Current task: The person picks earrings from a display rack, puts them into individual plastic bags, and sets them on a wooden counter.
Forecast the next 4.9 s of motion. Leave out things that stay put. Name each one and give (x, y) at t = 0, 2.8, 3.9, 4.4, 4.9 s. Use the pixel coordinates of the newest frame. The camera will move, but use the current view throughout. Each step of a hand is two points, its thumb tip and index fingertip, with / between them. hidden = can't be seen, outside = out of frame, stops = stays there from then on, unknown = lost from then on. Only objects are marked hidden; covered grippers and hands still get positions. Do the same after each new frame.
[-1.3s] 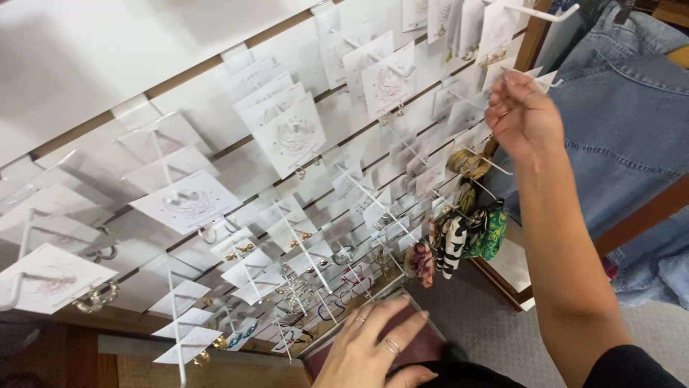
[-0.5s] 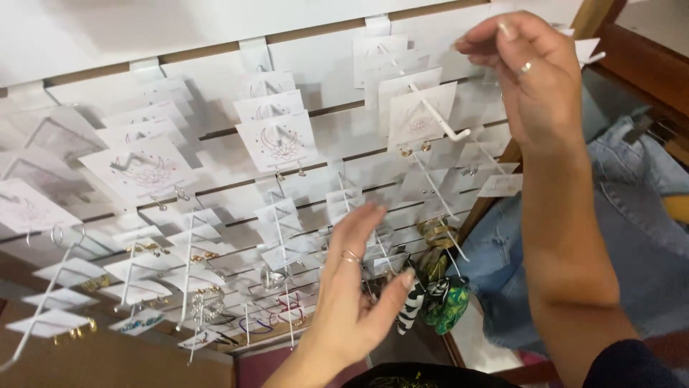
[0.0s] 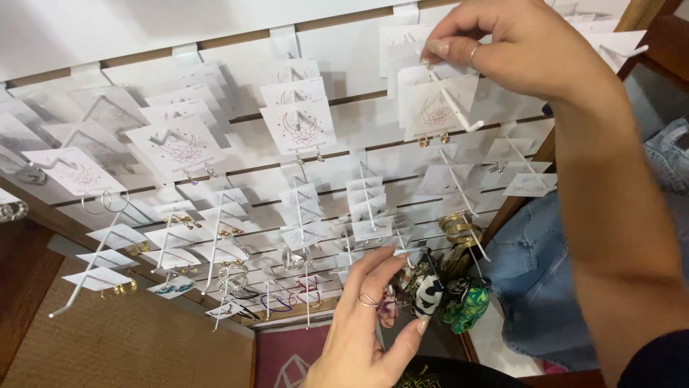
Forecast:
white card with blue earrings: hidden hidden (569, 81) (569, 81) (589, 62)
left hand: (420, 319)/(406, 255) (398, 128)/(389, 107) (407, 139)/(402, 128) (403, 169)/(385, 140) (396, 335)/(385, 295)

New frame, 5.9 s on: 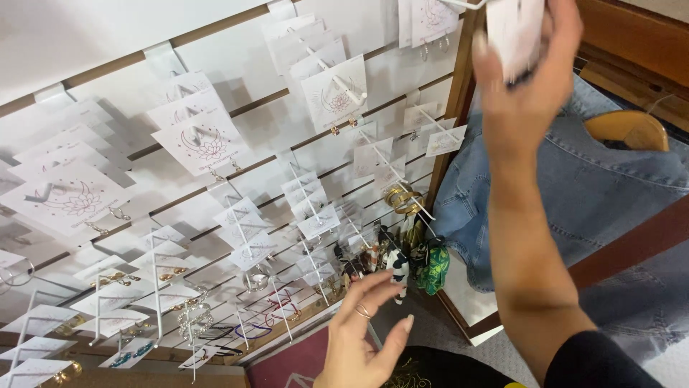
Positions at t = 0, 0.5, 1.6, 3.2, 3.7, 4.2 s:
white card with blue earrings: (515, 38) (348, 294) (364, 326) (321, 306) (331, 301) (341, 297)
white card with silver hoop earrings: (433, 19) (433, 19) (467, 39) (342, 310) (350, 304) (361, 300)
earring card in large clear bag: hidden hidden (420, 25) (420, 25) (450, 28) (475, 31)
left hand: (407, 318)/(401, 284) (352, 299)/(352, 294) (378, 330)/(371, 320) (337, 324)/(330, 312) (346, 318)/(342, 309) (357, 315)/(354, 306)
right hand: (482, 54)/outside (349, 313)/(362, 254) (480, 11)/(484, 5) (486, 32)/(493, 24) unknown

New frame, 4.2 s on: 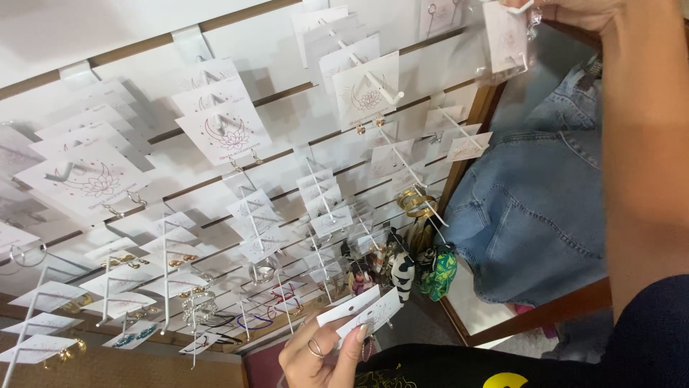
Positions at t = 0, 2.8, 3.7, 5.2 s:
white card with blue earrings: (348, 306) hidden (403, 211) (282, 294)
white card with silver hoop earrings: (371, 316) hidden (444, 218) (296, 329)
earring card in large clear bag: (506, 39) hidden (478, 265) (356, 297)
left hand: (362, 325)/(359, 316) (513, 73)/(495, 77) (419, 224)/(411, 250) (294, 317)/(295, 302)

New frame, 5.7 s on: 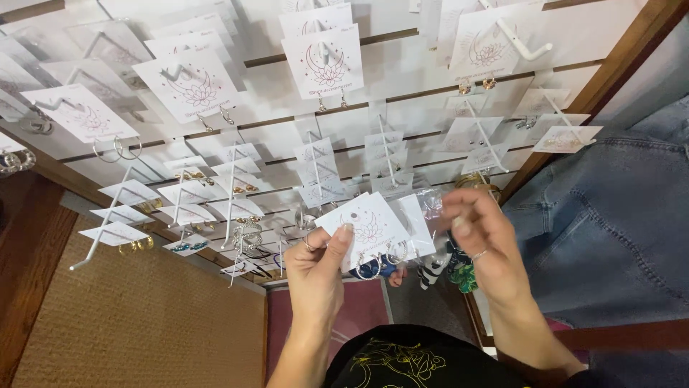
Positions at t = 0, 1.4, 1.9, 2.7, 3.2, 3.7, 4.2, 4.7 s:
white card with blue earrings: (338, 217) (342, 239) (356, 244) (377, 254) (395, 260) (407, 263) (339, 312) (267, 333)
white card with silver hoop earrings: (368, 230) (371, 258) (384, 263) (403, 277) (419, 286) (428, 291) (356, 342) (287, 362)
earring card in large clear bag: (415, 224) (419, 245) (428, 251) (452, 270) (468, 282) (480, 291) (410, 341) (334, 361)
bagged card with long drop earrings: outside outside outside outside outside (685, 72) (398, 275) (300, 302)
left hand: (346, 233)/(350, 234) (350, 259)/(343, 249) (366, 269)/(359, 259) (383, 281)/(376, 268) (401, 289)/(400, 279) (409, 290)/(411, 284) (336, 340)/(342, 330) (268, 362)/(276, 353)

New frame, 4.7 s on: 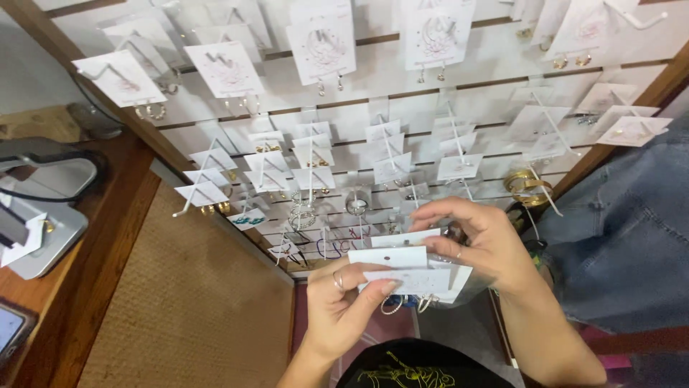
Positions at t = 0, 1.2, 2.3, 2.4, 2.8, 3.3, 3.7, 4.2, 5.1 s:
bagged card with long drop earrings: (409, 238) outside outside outside hidden hidden hidden hidden hidden
right hand: (425, 244)/(416, 219) outside outside outside unknown

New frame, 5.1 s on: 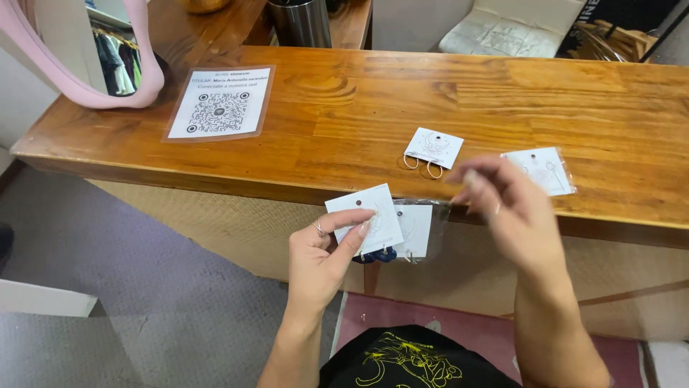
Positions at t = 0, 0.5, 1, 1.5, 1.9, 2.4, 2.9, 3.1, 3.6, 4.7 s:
white card with blue earrings: (366, 221) (376, 204) (350, 139) (375, 140) (364, 141) stops
earring card in large clear bag: (413, 230) (429, 219) (475, 206) (486, 205) (479, 204) (453, 216) (443, 216) (443, 218) (470, 237) (456, 254)
left hand: (366, 228)/(369, 215) (378, 206)/(380, 192) (355, 150)/(355, 131) (374, 140)/(374, 122) (365, 139)/(357, 121) (443, 238)/(436, 233) (438, 245)/(432, 242) (438, 248)/(431, 242) (453, 269)/(445, 255) (434, 246)/(446, 217)
right hand: (464, 182)/(455, 166) (439, 216)/(432, 211) (500, 212)/(492, 207) (511, 211)/(509, 209) (505, 210)/(501, 202) (486, 225)/(477, 211) (487, 245)/(489, 259) (519, 238)/(513, 251) (491, 248)/(486, 252) (485, 244)/(475, 246)

